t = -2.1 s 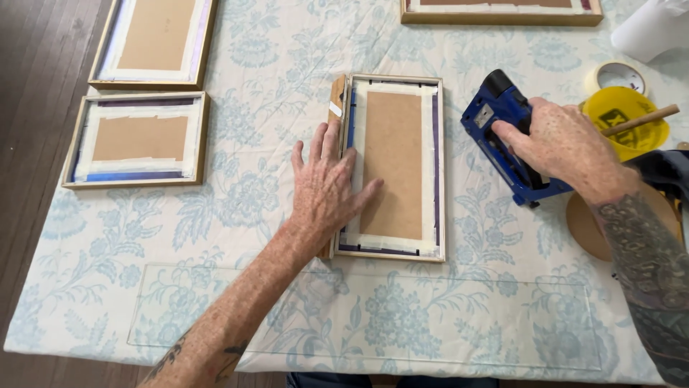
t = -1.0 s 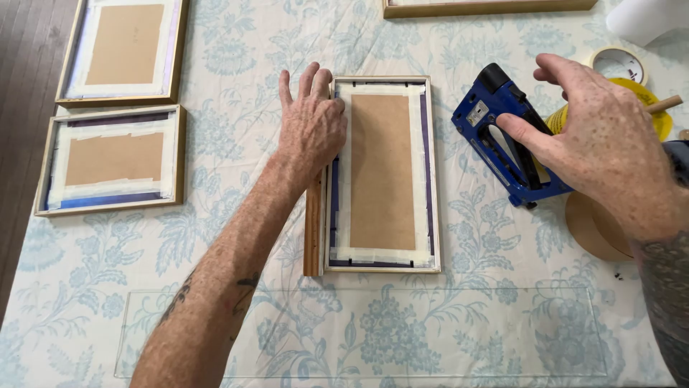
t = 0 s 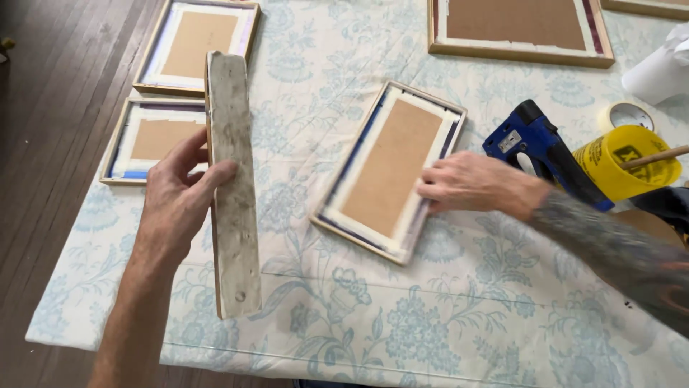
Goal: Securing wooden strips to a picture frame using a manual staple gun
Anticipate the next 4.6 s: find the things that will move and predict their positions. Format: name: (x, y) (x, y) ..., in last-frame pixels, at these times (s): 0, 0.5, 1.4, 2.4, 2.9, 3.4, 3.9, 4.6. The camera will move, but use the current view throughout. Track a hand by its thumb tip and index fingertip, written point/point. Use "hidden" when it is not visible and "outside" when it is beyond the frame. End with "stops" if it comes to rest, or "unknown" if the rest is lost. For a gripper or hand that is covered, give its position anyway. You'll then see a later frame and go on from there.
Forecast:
blue staple gun: (540, 157) (540, 157) (540, 157) (522, 125) (422, 103) (420, 94) (412, 101) (409, 100)
wooden strip with a pale padded face: (231, 185) (311, 250) (353, 188) (346, 151) (353, 157) (355, 159) stops
long narrow picture frame: (390, 170) (356, 135) (411, 172) (407, 183) stops
left hand: (235, 160)/(216, 121) (295, 203)/(316, 194) (348, 156)/(360, 160) (358, 129)/(342, 126) (372, 135)/(346, 106) (375, 132)/(349, 110) stops
right hand: (430, 209)/(431, 192) (357, 111)/(364, 93) (444, 199)/(455, 195) (509, 121)/(509, 94) (406, 106)/(420, 92) (397, 101)/(413, 82) (397, 105)/(409, 88) (396, 109)/(402, 93)

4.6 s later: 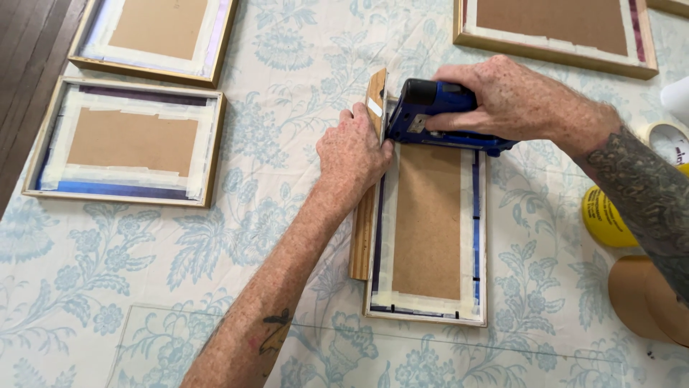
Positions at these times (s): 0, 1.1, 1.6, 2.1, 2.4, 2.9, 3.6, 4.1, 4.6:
blue staple gun: (448, 116) (449, 120) (453, 120) (449, 121) (444, 117) (503, 169) (576, 205) (486, 202) (453, 189)
left hand: (390, 141)/(361, 119) (388, 146)/(364, 128) (390, 149)/(368, 132) (381, 147)/(359, 124) (380, 148)/(358, 117) (400, 193)/(359, 158) (411, 164)/(389, 146) (387, 205)/(357, 143) (391, 216)/(360, 155)
right hand: (432, 130)/(440, 107) (450, 136)/(474, 138) (444, 139)/(475, 144) (442, 139)/(482, 132) (440, 137)/(483, 129) (503, 193)/(525, 187) (582, 228)/(608, 229) (493, 228)/(483, 195) (469, 210)/(468, 193)

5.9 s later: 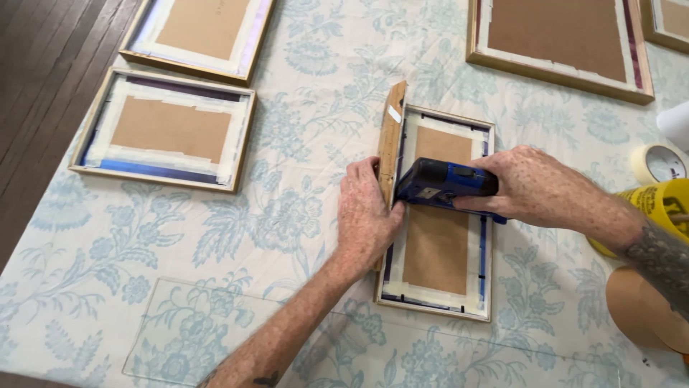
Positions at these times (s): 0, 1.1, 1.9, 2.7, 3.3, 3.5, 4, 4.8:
blue staple gun: (450, 189) (449, 190) (446, 184) (534, 240) (461, 273) (449, 268) (445, 265) (443, 263)
wooden strip with a pale padded face: (388, 177) (389, 178) (386, 174) (381, 174) (383, 203) stops
left hand: (399, 205)/(376, 160) (397, 205)/(377, 160) (387, 203)/(376, 168) (389, 186)/(374, 162) (384, 244)/(383, 219) (383, 250)/(375, 208) (384, 249)/(371, 207) (386, 247)/(368, 206)
right hand: (457, 207)/(465, 196) (459, 205)/(472, 205) (452, 201)/(479, 199) (553, 267)/(589, 274) (473, 300)/(478, 284) (460, 301)/(470, 280) (454, 296)/(451, 265) (454, 295)/(464, 287)

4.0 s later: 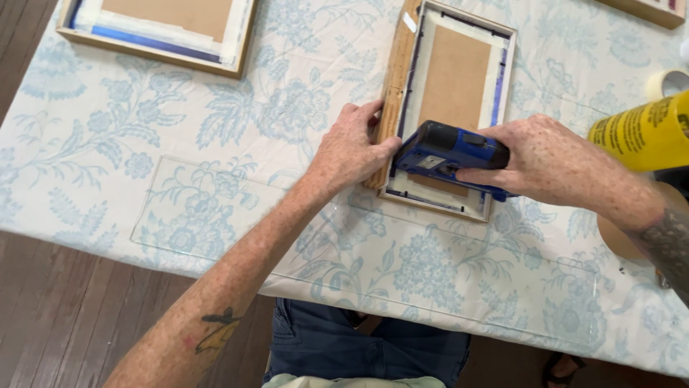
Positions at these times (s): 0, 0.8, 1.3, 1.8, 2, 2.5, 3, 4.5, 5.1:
blue staple gun: (454, 160) (454, 159) (448, 165) (462, 159) (554, 177) (580, 171) (573, 176) (585, 176) (585, 176)
wooden strip with a pale padded face: (394, 93) (395, 91) (395, 95) (396, 86) (398, 85) (395, 89) (379, 68) (29, 115) outside
long narrow picture frame: (452, 108) (452, 108) (452, 108) (452, 108) (452, 108) (452, 108) (452, 108) outside outside
small picture frame with blue edging: (164, 11) (164, 11) (164, 11) (164, 11) (164, 11) (164, 11) (164, 11) (164, 11) outside
left hand: (396, 139)/(384, 101) (398, 138)/(381, 102) (395, 143)/(380, 124) (395, 138)/(380, 115) (394, 150)/(379, 109) (391, 148)/(380, 96) (374, 99)/(365, 94) (45, 188)/(21, 161) (15, 118)/(18, 92)
right hand: (463, 179)/(461, 156) (462, 181)/(471, 178) (452, 180)/(462, 169) (485, 184)/(493, 178) (567, 190)/(587, 198) (611, 170)/(628, 185) (592, 176)/(613, 166) outside (215, 55)/(237, 41)

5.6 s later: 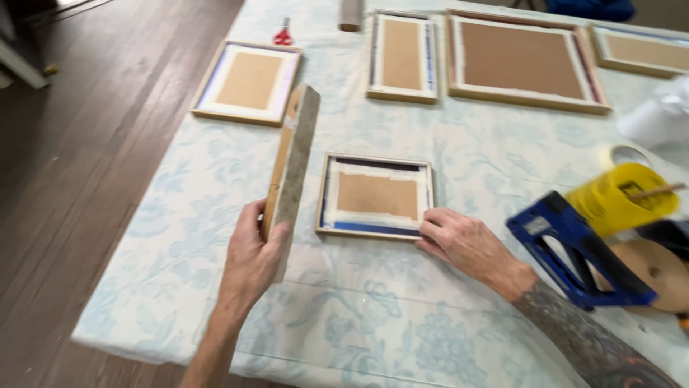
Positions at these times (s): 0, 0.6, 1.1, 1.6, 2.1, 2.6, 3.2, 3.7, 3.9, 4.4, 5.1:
blue staple gun: (573, 252) (573, 252) (573, 252) (573, 252) (573, 252) (564, 247) (468, 193) (443, 195) (442, 193) (447, 196) (447, 195)
wooden strip with a pale padded face: (289, 181) (362, 194) (375, 202) (378, 204) (382, 204) stops
small picture frame with blue edging: (377, 196) (436, 230) (439, 230) stops
left hand: (286, 221)/(272, 201) (362, 231)/(348, 209) (382, 237)/(363, 198) (388, 221)/(370, 190) (392, 213)/(372, 192) (391, 212)/(367, 192) (394, 214)/(371, 193) (395, 214)/(368, 190) (399, 212)/(369, 189) (401, 210)/(371, 188) (398, 211)/(376, 192)
right hand: (419, 238)/(426, 234) (487, 284)/(498, 282) (489, 283)/(494, 275) (453, 277)/(447, 246) (405, 251)/(403, 205) (537, 228)/(561, 194) (462, 202)/(453, 174) (430, 204)/(426, 180) (431, 203)/(431, 183) (429, 205)/(428, 192) (431, 205)/(448, 211)

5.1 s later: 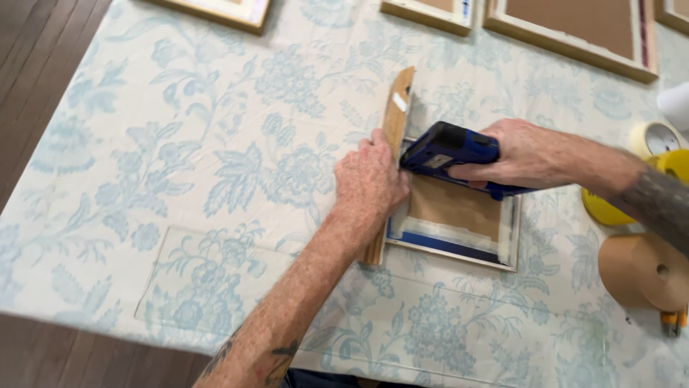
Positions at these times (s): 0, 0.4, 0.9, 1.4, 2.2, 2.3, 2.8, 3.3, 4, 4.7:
blue staple gun: (459, 160) (455, 163) (454, 161) (454, 159) (469, 190) (469, 207) (444, 220) (444, 221) (445, 227) (445, 227)
left hand: (405, 175)/(380, 147) (395, 175)/(381, 154) (401, 174)/(378, 146) (400, 173)/(378, 142) (406, 199)/(377, 155) (403, 227)/(372, 149) (397, 236)/(372, 171) stops
right hand: (454, 178)/(471, 186) (450, 180)/(485, 186) (451, 178)/(480, 183) (453, 178)/(479, 185) (473, 208)/(487, 199) (471, 229)/(493, 222) (447, 243)/(470, 227) (444, 243)/(468, 236) (442, 244)/(458, 232) (460, 243)/(469, 226)

